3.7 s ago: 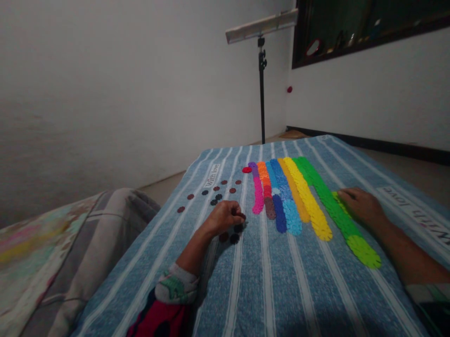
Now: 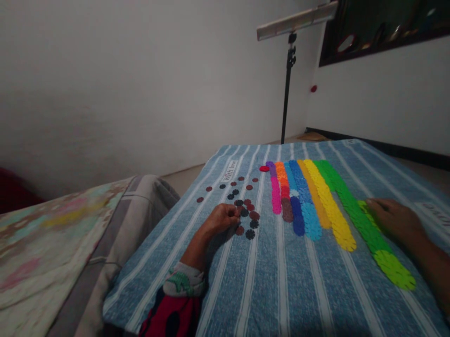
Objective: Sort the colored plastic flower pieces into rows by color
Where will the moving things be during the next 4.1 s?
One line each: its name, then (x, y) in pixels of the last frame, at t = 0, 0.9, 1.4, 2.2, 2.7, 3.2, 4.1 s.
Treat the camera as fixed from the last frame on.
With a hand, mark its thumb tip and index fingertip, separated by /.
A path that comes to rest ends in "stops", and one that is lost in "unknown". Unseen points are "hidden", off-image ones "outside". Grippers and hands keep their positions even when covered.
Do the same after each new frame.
brown plastic flower piece: (239, 230) (238, 231) (255, 216) hidden hidden hidden hidden
brown plastic flower piece: (255, 215) (255, 215) (256, 216) (257, 216) (258, 216) (257, 217) (267, 217)
left hand: (239, 222)/(235, 222) (241, 233)/(236, 230) (256, 217)/(251, 214) (259, 220)/(255, 220) (257, 218)/(255, 218) (256, 219)/(257, 219) (264, 219)/(265, 218)

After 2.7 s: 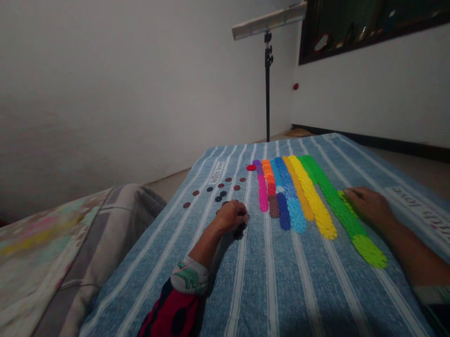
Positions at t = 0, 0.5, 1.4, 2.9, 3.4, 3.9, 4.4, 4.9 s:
brown plastic flower piece: (239, 209) (239, 209) (239, 209) (239, 209) (239, 209) (240, 208) (240, 209) (270, 216)
left hand: (246, 219)/(244, 219) (244, 220)/(246, 220) (253, 219)/(253, 218) (248, 218)/(245, 221) (231, 203)/(230, 204) (239, 210)/(240, 209) (239, 211)/(238, 209) (265, 219)/(266, 219)

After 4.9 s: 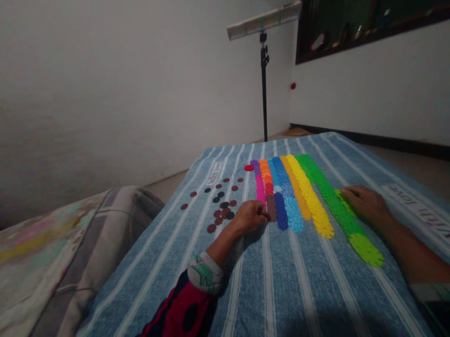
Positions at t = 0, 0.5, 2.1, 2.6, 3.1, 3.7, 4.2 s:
brown plastic flower piece: (217, 214) (217, 214) (217, 217) (219, 213) (242, 219) (273, 226) hidden
left hand: (263, 220)/(264, 219) (260, 214)/(262, 214) (219, 215)/(214, 217) (221, 216)/(214, 215) unknown

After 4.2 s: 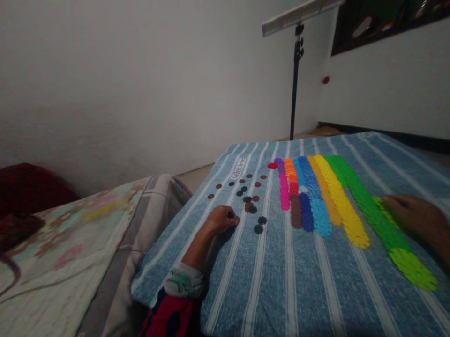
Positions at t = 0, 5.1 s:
left hand: (237, 221)/(234, 222) (238, 200)/(236, 198)

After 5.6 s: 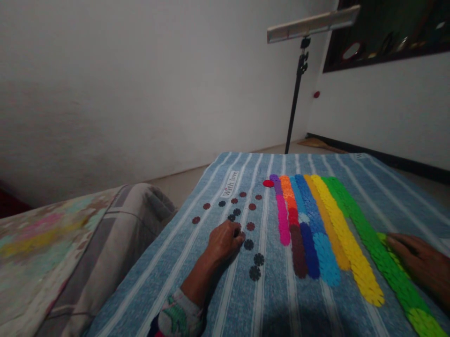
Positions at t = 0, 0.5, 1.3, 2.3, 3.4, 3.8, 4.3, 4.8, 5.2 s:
brown plastic flower piece: (241, 236) (242, 234) (254, 236) (279, 245) hidden hidden hidden hidden hidden
brown plastic flower piece: (259, 197) (259, 197) (259, 197) (259, 197) (259, 197) (258, 196) (259, 196) (263, 202) (298, 271)
left hand: (242, 235)/(239, 241) (242, 237)/(243, 236) (252, 239)/(259, 241) (277, 249)/(281, 250) (251, 209)/(250, 206) (255, 198)/(256, 198) (258, 196)/(257, 196) (259, 206)/(259, 204) (288, 273)/(289, 273)
right hand: (390, 241)/(385, 241) (388, 239)/(381, 239) (388, 237)/(381, 238) (387, 239)/(381, 239) (387, 240)/(379, 239) stops

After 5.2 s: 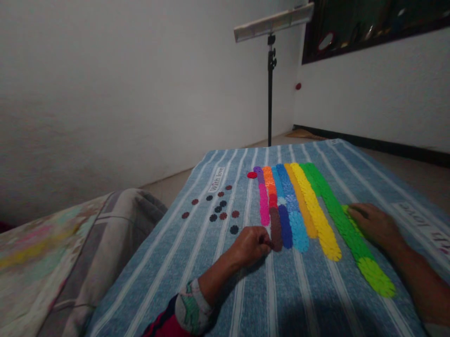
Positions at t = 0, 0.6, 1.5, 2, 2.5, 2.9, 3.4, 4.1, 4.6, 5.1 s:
left hand: (266, 250)/(267, 250) (269, 254)/(270, 254) (271, 257)/(270, 253) (272, 257)/(273, 256) (276, 259)/(274, 255) (274, 258)/(274, 259) (274, 249)/(271, 252) (273, 259)/(272, 257) (274, 259)/(275, 253) (274, 258)/(276, 256)

